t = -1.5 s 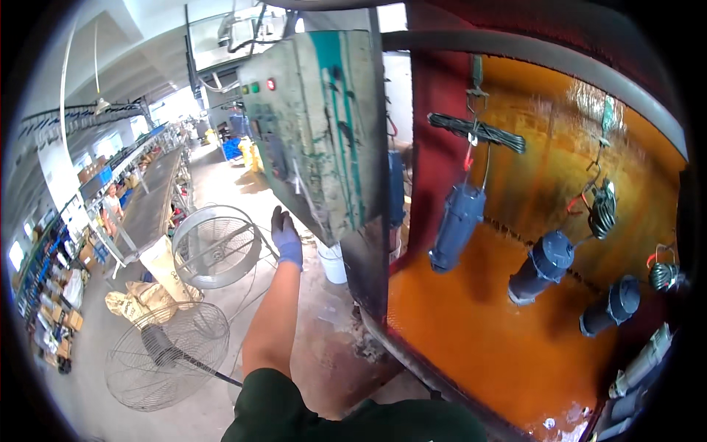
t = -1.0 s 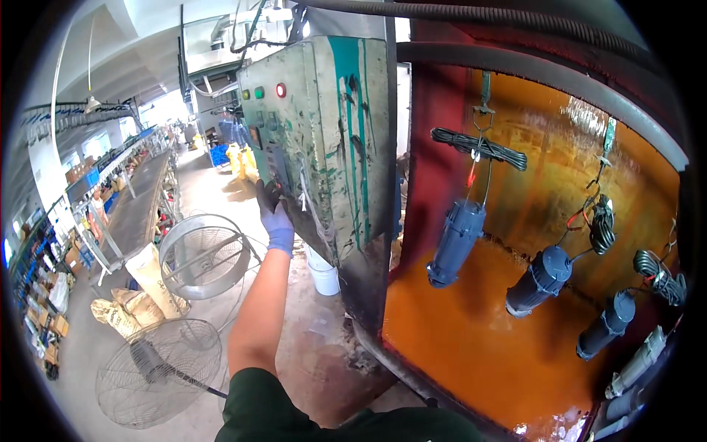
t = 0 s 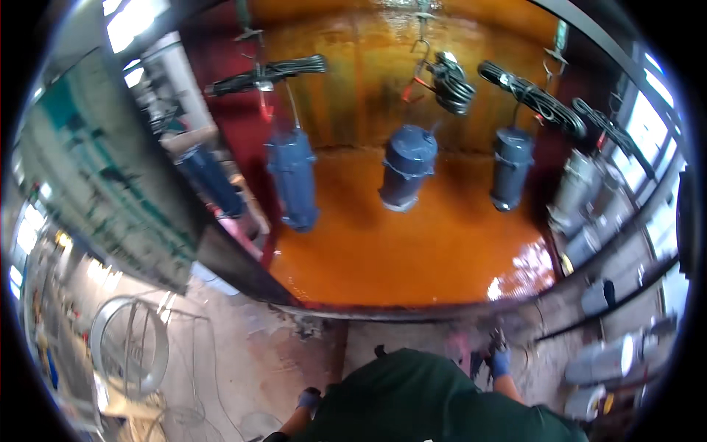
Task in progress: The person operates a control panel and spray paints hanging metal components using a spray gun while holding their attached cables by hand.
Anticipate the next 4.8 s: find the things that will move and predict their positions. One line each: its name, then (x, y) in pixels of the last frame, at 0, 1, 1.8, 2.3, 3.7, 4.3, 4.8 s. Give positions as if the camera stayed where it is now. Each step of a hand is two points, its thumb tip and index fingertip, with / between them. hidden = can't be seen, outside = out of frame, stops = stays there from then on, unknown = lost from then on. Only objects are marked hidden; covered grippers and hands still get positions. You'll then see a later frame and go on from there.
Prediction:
metal spray gun: (497, 340) (494, 381) (492, 374) (490, 376) hidden hidden (484, 355)
left hand: (319, 392)/(318, 391) (326, 376)/(324, 373) (330, 377)/(325, 369) (325, 381)/(318, 370) (106, 262)/(101, 258) (98, 267)/(94, 268) (274, 299)/(271, 290)
right hand: (492, 341)/(495, 332) (483, 389)/(491, 387) (481, 384)/(490, 379) (480, 383)/(488, 380) (473, 323)/(484, 309) (477, 340)/(486, 329) (477, 359)/(483, 356)

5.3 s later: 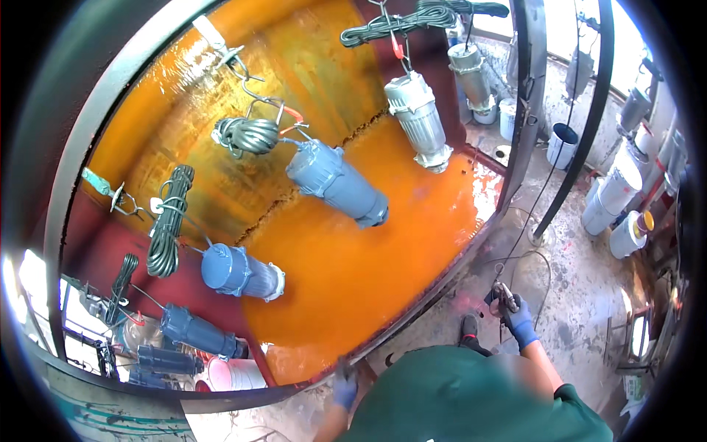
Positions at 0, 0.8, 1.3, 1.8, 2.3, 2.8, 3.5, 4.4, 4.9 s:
metal spray gun: (504, 296) (515, 175) (496, 191) (517, 150) (486, 173) (509, 216) (530, 190) (510, 201) (521, 191)
blue pump with bundled cable: (336, 183) (346, 162) (337, 181) (337, 179) (329, 183) (327, 194) (359, 182) stops
left hand: (355, 371)/(342, 358) (232, 148)/(225, 145) (209, 156)/(205, 160) (214, 160)/(209, 161) (213, 164)/(207, 166) (204, 161)/(190, 152) (387, 57)/(385, 35) (422, 44)/(425, 26) (413, 43)/(409, 34)
right hand: (500, 305)/(503, 301) (523, 190)/(509, 171) (501, 203)/(495, 193) (521, 174)/(512, 156) (497, 180)/(490, 163) (508, 226)/(506, 218) (524, 203)/(525, 199) (514, 208)/(512, 206) (518, 201)/(520, 201)

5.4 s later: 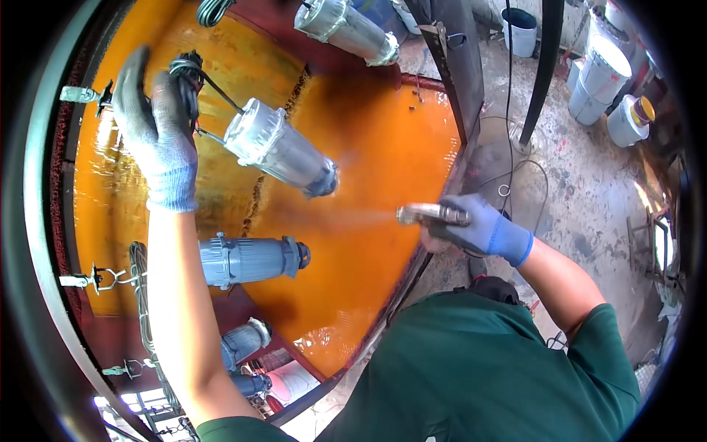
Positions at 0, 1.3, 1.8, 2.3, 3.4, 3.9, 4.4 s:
metal spray gun: (433, 215) (425, 190) (438, 150) (426, 209) (413, 171) (431, 169) (466, 141)
left hand: (165, 77)/(148, 53) (155, 159)/(159, 144) (155, 190)/(139, 181) (182, 79)/(162, 60) (135, 184)/(135, 174) (138, 164)/(136, 147) (160, 191)/(154, 178)
right hand: (437, 228)/(443, 221) (429, 195)/(438, 189) (435, 173)/(442, 170) (434, 216)/(441, 202) (416, 185)/(424, 177) (436, 181)/(441, 178) (464, 171)/(464, 164)

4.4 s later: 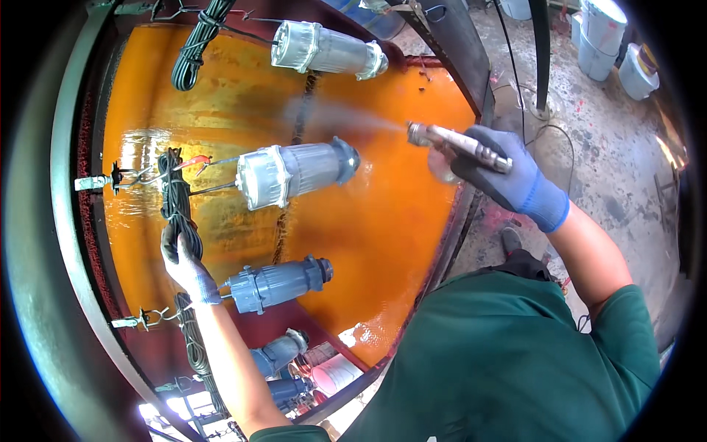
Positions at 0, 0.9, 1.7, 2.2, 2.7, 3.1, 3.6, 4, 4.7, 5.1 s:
metal spray gun: (456, 145) (447, 176) (452, 231) (447, 203) (444, 187) (416, 197) (422, 195) (427, 227) (419, 225) (397, 215)
silver-grey pump with bundled cable: (296, 172) (289, 176) (295, 177) (289, 177) (296, 182) (302, 186) (296, 202) stops
left hand: (180, 236)/(172, 226) (185, 239)/(175, 228) (183, 239)/(175, 228) (183, 238)/(175, 228) (181, 234)/(176, 225) (154, 226)/(147, 220) (179, 133)/(175, 123) (184, 138)/(175, 127) (181, 138)/(173, 128) (177, 141)/(168, 128)
right hand: (456, 180)/(458, 169) (447, 207)/(449, 190) (460, 238)/(462, 221) (449, 222)/(456, 212) (445, 215)/(451, 203) (422, 221)/(426, 204) (424, 223)/(428, 208) (434, 236)/(435, 223) (429, 230)/(425, 217) (406, 220)/(407, 206)

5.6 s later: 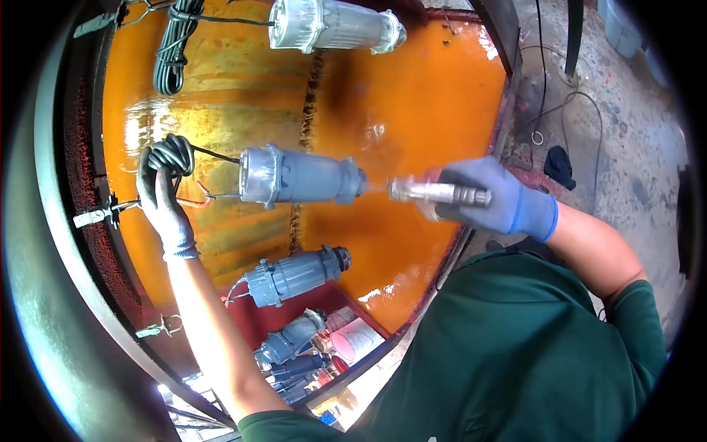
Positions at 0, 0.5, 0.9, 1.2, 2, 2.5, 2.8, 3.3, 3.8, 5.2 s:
metal spray gun: (437, 192) (466, 171) (475, 161) (465, 159) (456, 149) (465, 145) (468, 135) (466, 186) (467, 233) (459, 242)
left hand: (158, 171)/(149, 151) (158, 177)/(149, 156) (157, 192)/(146, 169) (165, 213)/(148, 190) (189, 291)/(166, 274) (199, 308)/(180, 291) (210, 302)/(188, 288) (370, 321)/(372, 315) (376, 415)/(372, 416) outside
right hand: (440, 203)/(448, 189) (470, 192)/(472, 179) (481, 181)/(488, 168) (473, 177)/(476, 164) (465, 157)/(469, 147) (475, 167)/(476, 158) (473, 156)/(472, 149) (469, 201)/(464, 189) (458, 234)/(465, 228) (456, 247)/(448, 236)

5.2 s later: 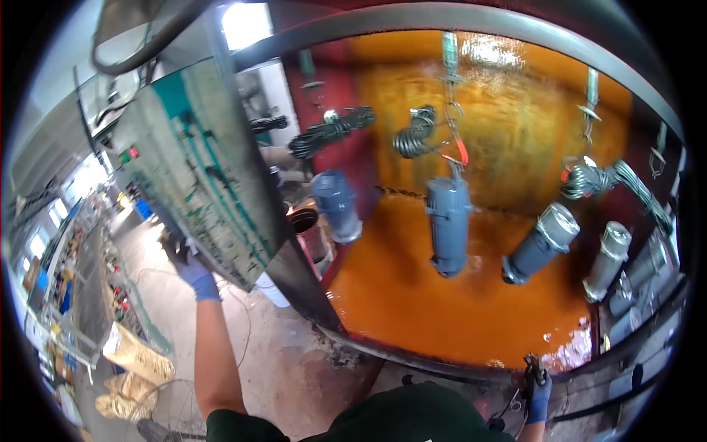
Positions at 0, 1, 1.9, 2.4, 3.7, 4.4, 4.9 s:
metal spray gun: (534, 371) (575, 357) (582, 344) (575, 345) (586, 345) (603, 336) (631, 293)
silver-grey pump with bundled cable: (541, 243) (503, 227) (500, 223) (503, 222) (493, 226) (488, 233) (502, 235)
left hand: (188, 250)/(163, 238) (576, 213)/(588, 199) (594, 178)/(591, 162) (593, 177)/(588, 159) (534, 156)/(525, 141) (511, 150)/(507, 136) (524, 169)/(528, 152)
right hand: (532, 370)/(532, 363) (572, 361)/(572, 358) (579, 351)/(582, 346) (570, 351)/(569, 352) (582, 351)/(585, 348) (600, 343)/(599, 340) (625, 306)/(625, 300)

